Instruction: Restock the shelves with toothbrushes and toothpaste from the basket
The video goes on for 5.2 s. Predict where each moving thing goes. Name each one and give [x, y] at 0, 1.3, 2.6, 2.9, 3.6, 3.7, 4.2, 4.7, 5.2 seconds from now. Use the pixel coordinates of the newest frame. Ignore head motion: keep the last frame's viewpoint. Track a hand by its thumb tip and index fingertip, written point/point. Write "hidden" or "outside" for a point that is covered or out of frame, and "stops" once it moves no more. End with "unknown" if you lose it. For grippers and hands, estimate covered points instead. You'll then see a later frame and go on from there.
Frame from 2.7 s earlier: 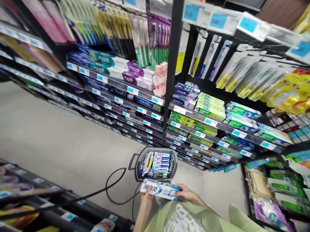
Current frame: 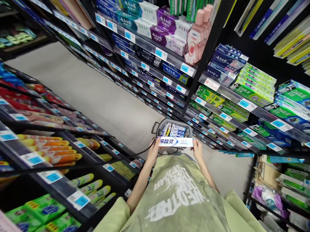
white and blue toothpaste box: [175, 142] [192, 137] [185, 133] [184, 133] [184, 134] [184, 134] [184, 134] [184, 135] [186, 138]
left hand: [160, 138]/[162, 139] [186, 138]/[179, 134] [172, 132]/[167, 126] unknown
right hand: [194, 140]/[189, 142] [201, 138]/[203, 132] [199, 135]/[198, 129] [198, 135]/[198, 127] [195, 137]/[196, 131] [195, 137]/[196, 131] [195, 137]/[196, 130] [195, 138]/[196, 131] [190, 147]/[189, 138]

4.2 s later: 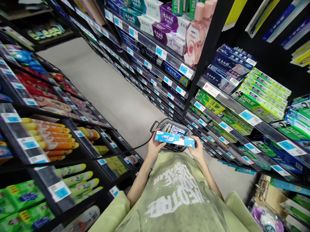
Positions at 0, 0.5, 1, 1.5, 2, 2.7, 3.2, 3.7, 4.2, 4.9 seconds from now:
white and blue toothpaste box: [175, 139] [175, 140] [176, 144] [176, 145] [176, 147] [176, 149] [176, 158] [173, 158] [188, 137] [200, 119]
left hand: [167, 142]/[159, 129] [165, 141]/[159, 130] [173, 150]/[170, 136] [173, 137]/[171, 129] [160, 135]/[163, 138] [164, 143]/[165, 142] [168, 147]/[168, 148] [165, 149]/[167, 151] [164, 149]/[166, 151] [171, 154]/[172, 154]
right hand: [187, 144]/[190, 137] [188, 145]/[189, 138] [180, 154]/[181, 144] [180, 158]/[181, 143] [194, 142]/[188, 138] [192, 141]/[186, 148] [182, 166]/[182, 161] [180, 163]/[181, 159] [189, 144]/[194, 142] [203, 125]/[208, 125]

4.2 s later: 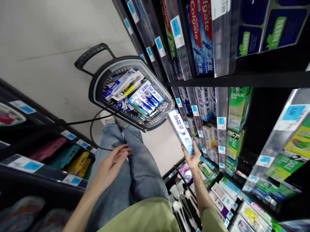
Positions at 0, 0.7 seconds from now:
white and blue toothpaste box: [181, 131] [209, 107]
left hand: [128, 151]/[129, 145] [140, 153]/[140, 148]
right hand: [182, 147]/[187, 141] [212, 121]/[214, 121]

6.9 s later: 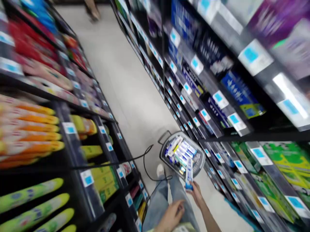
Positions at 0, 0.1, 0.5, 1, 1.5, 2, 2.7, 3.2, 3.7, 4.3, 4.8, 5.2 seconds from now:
white and blue toothpaste box: [189, 174] [189, 171] [186, 186] [176, 229] outside outside outside outside outside outside outside outside
right hand: [187, 173]/[188, 175] [190, 179]/[188, 180] unknown

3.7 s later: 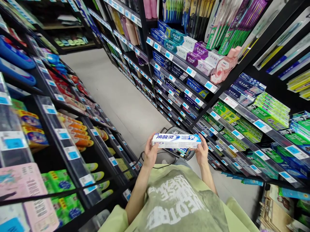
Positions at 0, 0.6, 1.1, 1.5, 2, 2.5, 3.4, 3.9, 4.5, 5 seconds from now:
white and blue toothpaste box: [177, 140] [178, 144] [178, 143] [174, 141] [169, 142] [172, 145] [172, 145] [172, 144] [174, 144] [175, 145]
left hand: [158, 143]/[155, 133] [159, 141]/[160, 137] [157, 140]/[156, 134] [155, 140]/[153, 133] [149, 141]/[147, 134] [156, 143]/[151, 134] [157, 142]/[153, 135] [158, 144]/[151, 134] [157, 144]/[154, 139] [160, 146]/[156, 138]
right hand: [198, 144]/[198, 134] [198, 142]/[197, 139] [198, 143]/[197, 137] [196, 146]/[196, 137] [187, 151]/[194, 139] [192, 151]/[190, 145] [193, 151]/[191, 145] [184, 149]/[193, 136] [189, 148]/[194, 144] [191, 149]/[195, 148]

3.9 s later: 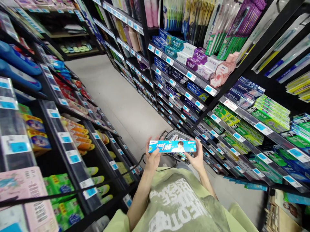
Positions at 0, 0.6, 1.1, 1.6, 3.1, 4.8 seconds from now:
white and blue toothpaste box: [172, 147] [175, 147] [176, 148] [178, 150] [175, 154] [211, 138]
left hand: [159, 147]/[152, 137] [158, 147]/[155, 142] [161, 149]/[157, 141] [165, 152]/[164, 141] [165, 146]/[160, 141] [188, 170]/[189, 172]
right hand: [184, 153]/[194, 139] [189, 151]/[195, 147] [192, 152]/[196, 151] [191, 151]/[196, 149] [190, 153]/[185, 161] [211, 146]/[215, 143]

